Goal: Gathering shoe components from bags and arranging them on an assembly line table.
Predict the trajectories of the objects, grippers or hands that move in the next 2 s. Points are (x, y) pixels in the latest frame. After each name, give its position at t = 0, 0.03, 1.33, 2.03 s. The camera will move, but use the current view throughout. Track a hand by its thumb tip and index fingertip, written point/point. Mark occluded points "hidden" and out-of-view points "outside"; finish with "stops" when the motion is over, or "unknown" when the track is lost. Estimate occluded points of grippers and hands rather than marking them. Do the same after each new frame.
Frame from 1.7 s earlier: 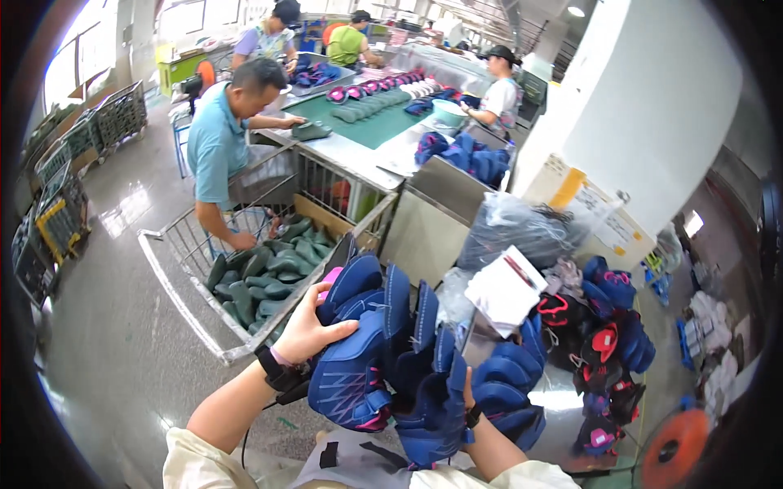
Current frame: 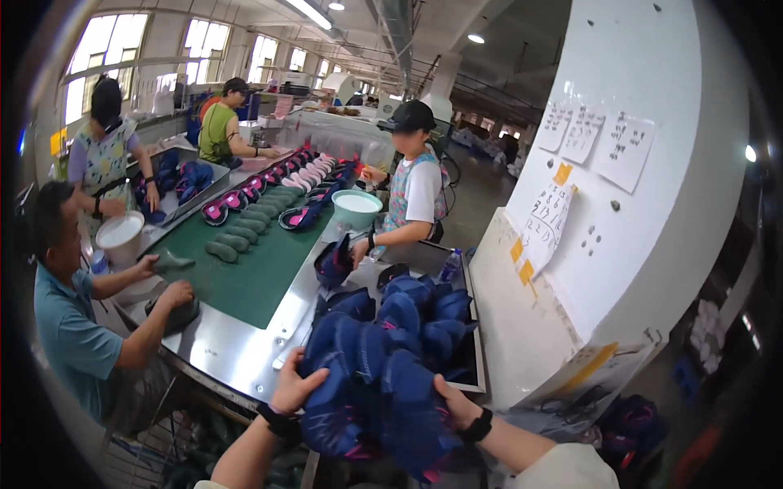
bunch of navy and pink shoe uppers: (373, 397) (369, 388) (390, 320) (385, 330)
left hand: (328, 372)/(314, 350) (322, 364)/(309, 344) (389, 299)/(387, 273) (366, 318)/(362, 296)
right hand: (440, 373)/(408, 377) (432, 365)/(401, 370) (406, 279)/(427, 284) (485, 419)/(478, 393)

